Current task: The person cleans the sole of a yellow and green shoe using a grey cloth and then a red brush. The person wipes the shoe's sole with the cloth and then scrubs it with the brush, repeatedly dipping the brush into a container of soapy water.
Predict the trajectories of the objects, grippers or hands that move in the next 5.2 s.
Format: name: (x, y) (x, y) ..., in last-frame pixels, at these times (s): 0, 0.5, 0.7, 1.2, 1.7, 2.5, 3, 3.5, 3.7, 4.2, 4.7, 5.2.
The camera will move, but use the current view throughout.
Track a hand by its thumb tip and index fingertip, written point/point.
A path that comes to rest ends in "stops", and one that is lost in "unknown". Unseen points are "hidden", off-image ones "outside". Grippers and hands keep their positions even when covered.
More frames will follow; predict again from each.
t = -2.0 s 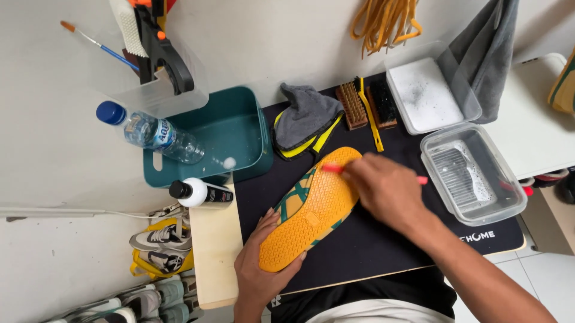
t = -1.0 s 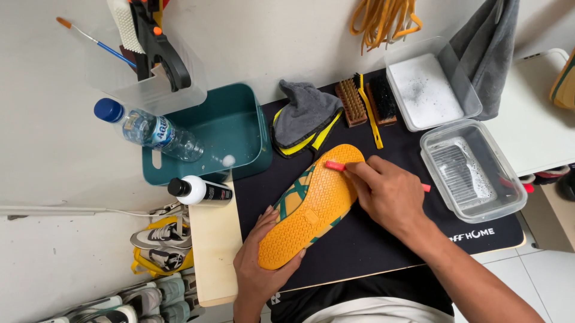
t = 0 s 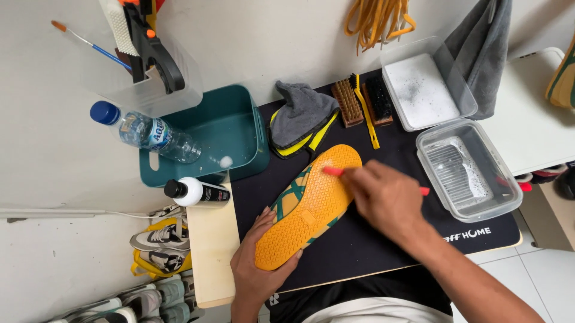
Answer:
red toothbrush-style brush: (341, 172) (327, 191) (321, 180) (326, 186) (331, 176) (318, 209) (339, 159) (318, 210) (341, 165) (324, 210) (336, 162) (320, 190)
right hand: (344, 178)/(347, 174) (339, 196)/(334, 195) (330, 184)/(331, 184) (341, 192)/(334, 190) (335, 179)/(345, 183) (323, 210)/(332, 211) (342, 161)/(346, 158) (326, 214)/(327, 210) (341, 168)/(348, 165) (328, 213)/(336, 211) (338, 166)/(343, 163) (330, 194)/(328, 192)

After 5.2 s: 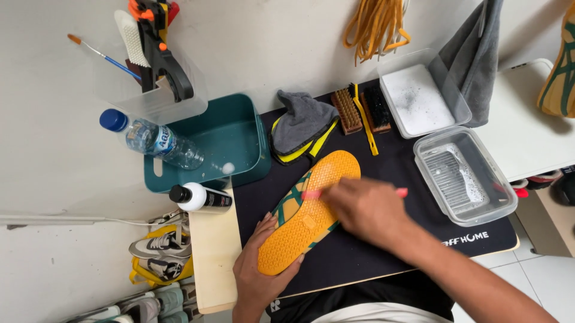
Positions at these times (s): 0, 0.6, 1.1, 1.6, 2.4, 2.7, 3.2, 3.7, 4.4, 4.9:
red toothbrush-style brush: (321, 195) (316, 211) (342, 177) (326, 210) (330, 163) (334, 161) (316, 197) (329, 168) (321, 188) (335, 182)
right hand: (331, 198)/(329, 196) (324, 214)/(325, 211) (344, 180)/(348, 175) (331, 216)/(334, 209) (329, 168)/(339, 165) (335, 163)/(342, 160) (322, 202)/(323, 201) (331, 171)/(339, 170) (328, 192)/(332, 191) (335, 187)/(343, 183)

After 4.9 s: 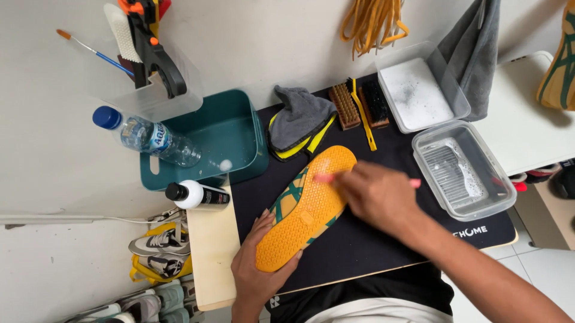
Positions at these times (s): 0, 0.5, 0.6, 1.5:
yellow and green shoe: (305, 209) (305, 210) (305, 209) (313, 217)
red toothbrush-style brush: (333, 179) (335, 177) (354, 182) (425, 111)
left hand: (301, 251)/(270, 225) (302, 251)/(270, 225) (302, 258)/(267, 223) (307, 208)/(307, 190)
right hand: (333, 184)/(342, 179) (337, 182)/(342, 174) (352, 189)/(353, 176) (454, 120)/(444, 121)

